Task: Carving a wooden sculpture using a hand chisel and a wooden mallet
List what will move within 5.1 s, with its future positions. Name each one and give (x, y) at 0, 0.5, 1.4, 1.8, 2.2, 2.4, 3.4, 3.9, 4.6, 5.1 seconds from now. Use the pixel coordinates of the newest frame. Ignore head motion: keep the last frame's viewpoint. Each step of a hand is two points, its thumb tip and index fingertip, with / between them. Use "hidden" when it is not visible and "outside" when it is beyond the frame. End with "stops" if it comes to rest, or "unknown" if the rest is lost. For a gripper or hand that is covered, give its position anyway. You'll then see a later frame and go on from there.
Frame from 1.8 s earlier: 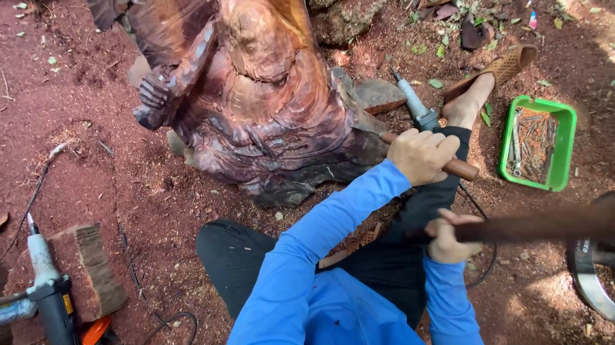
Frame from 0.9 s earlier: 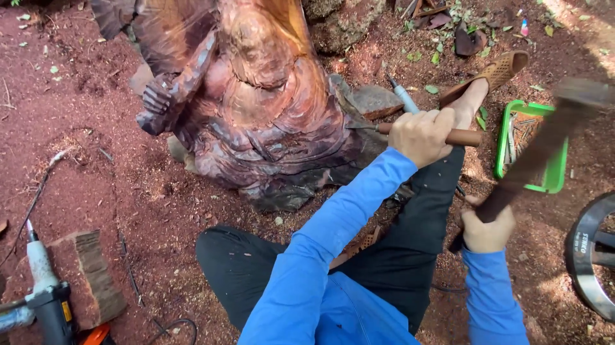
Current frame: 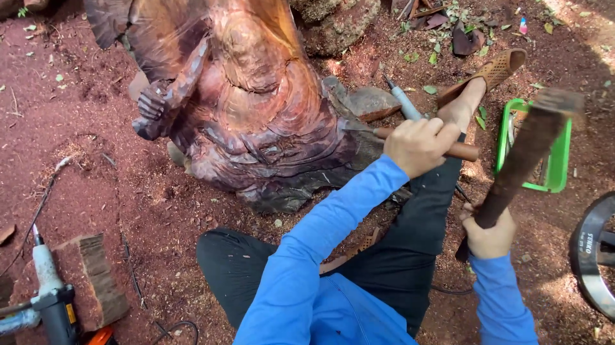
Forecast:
wood-handled chisel: (411, 140) (400, 101) (407, 125) (405, 103) (412, 105) (442, 161) (409, 126) (407, 119) (434, 155) (415, 178)
long dark wooden mallet: (516, 168) (506, 124) (518, 154) (491, 126) (471, 142) (463, 161) (475, 163) (509, 160) (469, 203) (446, 213)
left hand: (449, 136)/(443, 128) (433, 90)/(422, 75) (439, 124)/(432, 114) (439, 96)/(427, 90) (444, 103)/(441, 97) (483, 160)/(464, 156) (440, 130)/(437, 120) (441, 120)/(433, 110) (471, 171)/(466, 165) (456, 193)/(458, 187)
right hand: (468, 216)/(479, 204) (488, 182)/(491, 163) (467, 209)/(472, 198) (474, 177)/(479, 166) (452, 197)/(452, 184) (444, 213)/(453, 195) (450, 224)/(452, 215) (465, 213)/(470, 206) (439, 249)/(441, 242) (426, 243)/(430, 241)

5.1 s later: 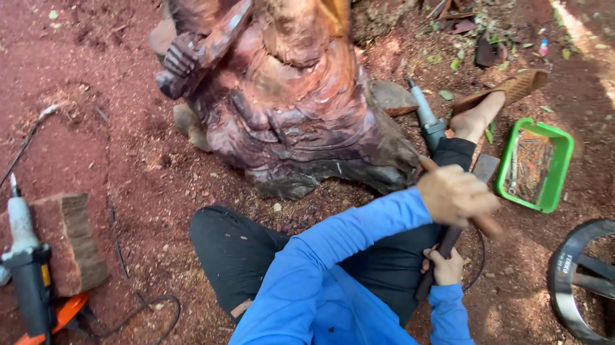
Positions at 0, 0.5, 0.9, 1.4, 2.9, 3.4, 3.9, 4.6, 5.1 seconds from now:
wood-handled chisel: (447, 186) (444, 162) (431, 152) (240, 234) (355, 247) (449, 185) (438, 173) (433, 193) (237, 237)
long dark wooden mallet: (455, 225) (505, 203) (508, 197) (459, 219) (471, 216) (540, 246) (526, 268) (513, 224) (470, 218)
left hand: (487, 208)/(491, 202) (471, 163)/(469, 161) (459, 165)/(461, 158) (276, 222)/(264, 222) (379, 255)/(389, 256) (483, 200)/(483, 195) (467, 191)/(467, 187) (466, 209)/(462, 202) (268, 222)/(257, 221)
right hand: (430, 251)/(435, 249) (448, 248)/(456, 242) (446, 243)/(454, 240) (439, 245)/(442, 246) (454, 233)/(452, 235) (479, 269)/(486, 258) (462, 258)/(474, 254) (441, 255)/(449, 249) (445, 247)/(449, 246)

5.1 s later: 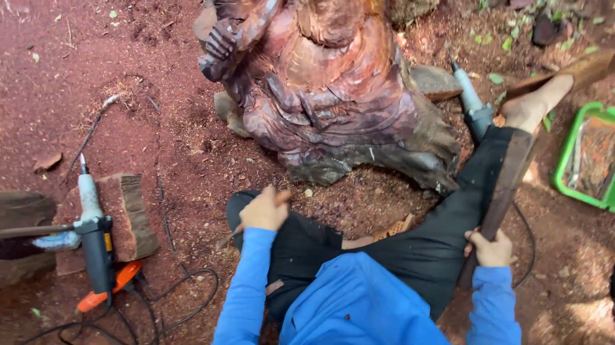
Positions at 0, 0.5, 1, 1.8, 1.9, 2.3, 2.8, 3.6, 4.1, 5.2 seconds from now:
wood-handled chisel: (255, 218) (243, 220) (271, 225) (403, 148) (399, 146) (395, 151) (392, 154) (318, 189) (235, 211) (307, 213)
long dark wooden mallet: (500, 203) (506, 211) (496, 216) (498, 185) (473, 169) (479, 178) (456, 179) (510, 187) (497, 204) (517, 200)
left hand: (285, 204)/(274, 203) (250, 212)/(242, 218) (302, 214)/(295, 213) (447, 152)/(437, 148) (445, 150)/(432, 148) (436, 154)/(428, 149) (430, 156)/(422, 155) (359, 194)/(344, 189) (256, 190)/(246, 196) (338, 243)/(334, 235)
right hand: (471, 235)/(476, 234) (474, 242)/(479, 242) (467, 244)/(472, 243) (435, 226)/(442, 223) (424, 222)/(432, 221) (414, 214)/(419, 219) (408, 216)/(414, 220) (467, 226)/(474, 225) (470, 234)/(473, 233) (469, 217)/(483, 213)

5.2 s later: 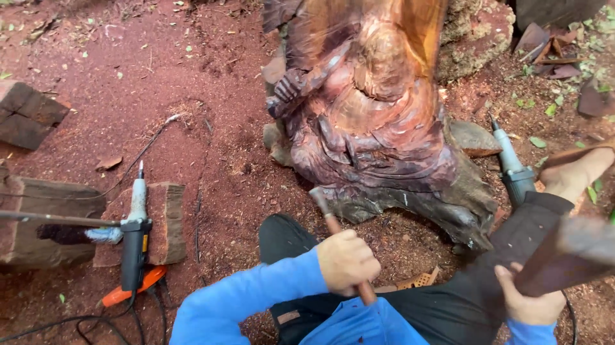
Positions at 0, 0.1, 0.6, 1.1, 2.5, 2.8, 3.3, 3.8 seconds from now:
wood-handled chisel: (340, 241) (354, 230) (353, 202) (353, 199) (357, 195) (353, 194) (346, 187) (290, 206)
long dark wooden mallet: (557, 261) (509, 266) (439, 289) (431, 260) (440, 276) (435, 253) (436, 249) (528, 233)
left hand: (368, 277)/(364, 267) (387, 268)/(380, 263) (377, 237)/(371, 231) (377, 230)/(371, 227) (381, 229)/(375, 224) (378, 226)/(370, 222) (385, 231)/(368, 216) (324, 203)/(318, 205)
right hand: (503, 272)/(519, 269) (496, 266)/(514, 259) (456, 256)/(464, 245) (454, 249)/(450, 230) (447, 244)/(459, 241) (455, 239)/(452, 220) (457, 238)/(459, 222) (519, 266)/(539, 254)

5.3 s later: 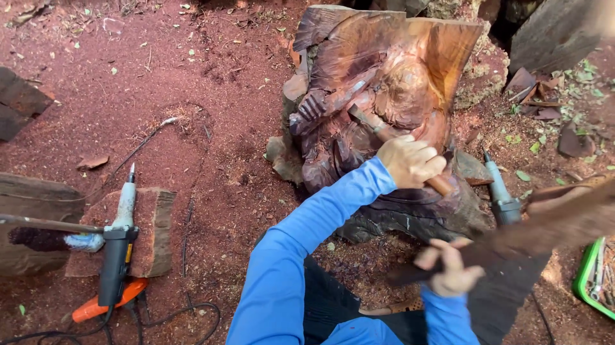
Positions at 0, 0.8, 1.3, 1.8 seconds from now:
wood-handled chisel: (399, 149) (384, 161) (402, 158) (393, 163)
long dark wooden mallet: (514, 238) (448, 220) (495, 222) (462, 239)
left hand: (440, 164)/(428, 164) (415, 191)/(408, 181) (416, 195)/(420, 186) (416, 190)/(422, 178)
right hand: (445, 249)/(450, 242) (386, 219)/(387, 224) (425, 238)/(441, 233) (375, 254)/(378, 253)

